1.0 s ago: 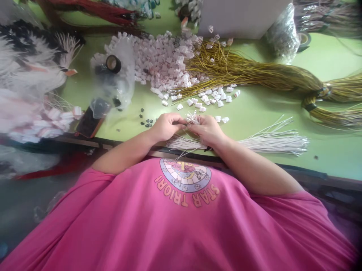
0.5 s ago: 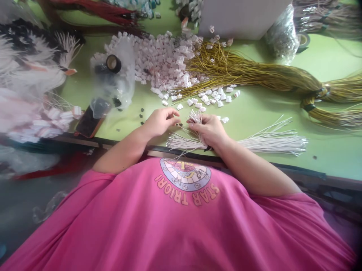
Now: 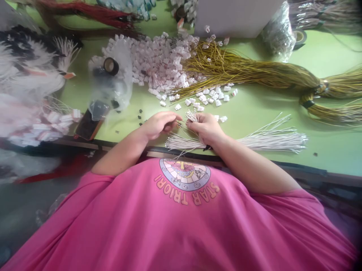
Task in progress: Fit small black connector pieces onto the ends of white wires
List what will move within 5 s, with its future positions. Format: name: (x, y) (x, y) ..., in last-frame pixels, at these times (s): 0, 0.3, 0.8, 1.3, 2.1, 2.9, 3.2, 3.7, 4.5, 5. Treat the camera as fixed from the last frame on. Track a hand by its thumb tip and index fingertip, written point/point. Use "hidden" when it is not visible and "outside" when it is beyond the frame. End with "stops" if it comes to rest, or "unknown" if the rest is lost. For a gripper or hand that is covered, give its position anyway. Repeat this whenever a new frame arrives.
left hand: (176, 116)/(181, 121) (179, 124)/(185, 119) (182, 127)/(179, 123) (181, 123)/(182, 120) (183, 125)/(182, 121) (185, 126)/(185, 123) (178, 124)/(179, 120) (178, 114)/(175, 118) (181, 121)/(182, 117) (182, 120)/(182, 124)

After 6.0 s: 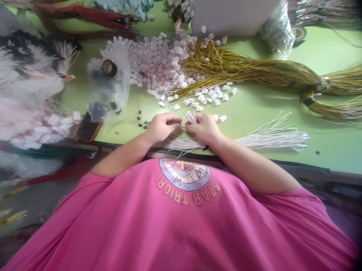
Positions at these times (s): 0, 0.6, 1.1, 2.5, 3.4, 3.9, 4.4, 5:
taped bundle of white wires: (242, 142) (242, 142) (242, 143) (243, 142) (247, 142) (236, 146) (230, 150) (233, 149)
small black connector: (181, 125) (183, 124) (177, 126) (180, 123) (177, 131) (166, 143) (170, 153) (175, 153)
left hand: (181, 125)/(182, 122) (184, 127)/(184, 124) (177, 126)/(178, 122) (181, 126)/(181, 121) (178, 132)/(176, 127) (168, 144)/(165, 139) (168, 154)/(166, 150) (174, 154)/(172, 148)
right hand: (188, 127)/(188, 128) (186, 128)/(187, 129) (185, 126)/(187, 126) (186, 126)/(184, 120) (196, 125)/(196, 124) (190, 155)/(187, 159) (179, 156)/(179, 155) (180, 150)/(180, 152)

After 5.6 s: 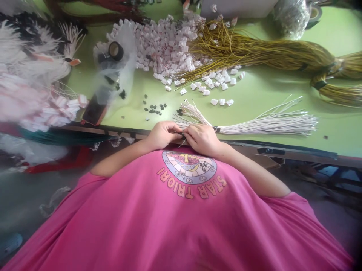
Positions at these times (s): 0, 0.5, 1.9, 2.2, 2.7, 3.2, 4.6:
left hand: (184, 137)/(182, 134) (160, 118)/(162, 111) (173, 130)/(172, 126) (176, 130)/(174, 126) (176, 123)/(176, 124) (180, 130)/(180, 126) (171, 131)/(170, 131)
right hand: (186, 133)/(187, 138) (188, 141)/(185, 142) (182, 139)/(182, 141) (185, 131)/(182, 134) (185, 127)/(184, 132) (185, 128)/(184, 133) (180, 129)/(182, 131)

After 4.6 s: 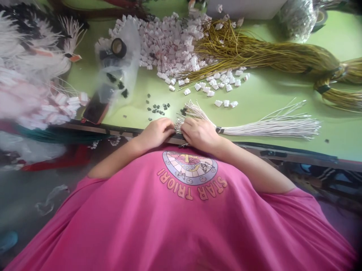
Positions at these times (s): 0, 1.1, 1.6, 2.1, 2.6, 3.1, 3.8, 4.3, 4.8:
small black connector: hidden hidden hidden hidden hidden hidden (175, 127) (181, 131) (182, 131)
left hand: (174, 131)/(173, 132) (182, 130)/(185, 126) (183, 129)/(180, 135) (187, 133)/(179, 139) (165, 129)/(168, 124) (170, 117)/(172, 126) (174, 126)/(178, 123) (181, 132)/(180, 128) (182, 132)/(181, 130)
right hand: (184, 130)/(185, 132) (188, 129)/(185, 132) (187, 131)/(187, 135) (186, 133)/(186, 137) (189, 138)/(188, 139) (188, 129)/(189, 133) (187, 131)/(185, 133) (187, 131)/(186, 134) (187, 131)/(187, 136)

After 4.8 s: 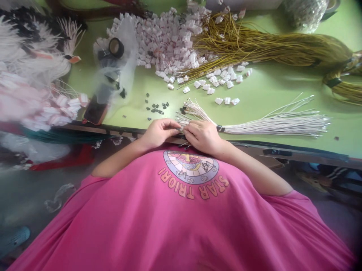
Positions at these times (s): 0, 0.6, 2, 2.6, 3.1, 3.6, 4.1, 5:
left hand: (181, 131)/(181, 129) (169, 129)/(171, 128) (182, 133)/(186, 128) (184, 132)/(182, 128) (184, 132)/(184, 128) (182, 132)/(182, 129) (180, 127)/(183, 122) (180, 110)/(179, 109)
right hand: (186, 130)/(186, 135) (188, 135)/(187, 137) (188, 129)/(188, 131) (188, 129)/(189, 131) (189, 128)/(187, 131) (189, 131)/(188, 134) (191, 137)/(193, 139) (190, 130)/(191, 132)

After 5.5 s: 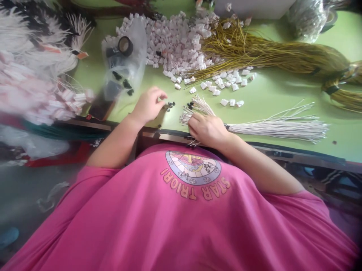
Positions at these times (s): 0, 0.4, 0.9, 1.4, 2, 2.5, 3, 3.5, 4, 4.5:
small black connector: hidden hidden hidden hidden hidden hidden (174, 120) (182, 128) (185, 127) (186, 128)
left hand: (166, 105)/(168, 102) (170, 111)/(172, 112) (187, 125)/(187, 122) (188, 126)/(187, 124) (171, 128)/(172, 128) (155, 117)/(158, 117) (174, 122)/(175, 121) (182, 129)/(180, 126) (186, 129)/(183, 126) (187, 129)/(184, 127)
right hand: (190, 125)/(192, 127) (192, 126)/(190, 129) (194, 125)/(192, 128) (194, 125)/(192, 128) (194, 133)/(193, 136) (195, 125)/(193, 128) (193, 125)/(194, 129) (192, 129)/(188, 130) (195, 126)/(194, 132) (194, 128)/(196, 134)

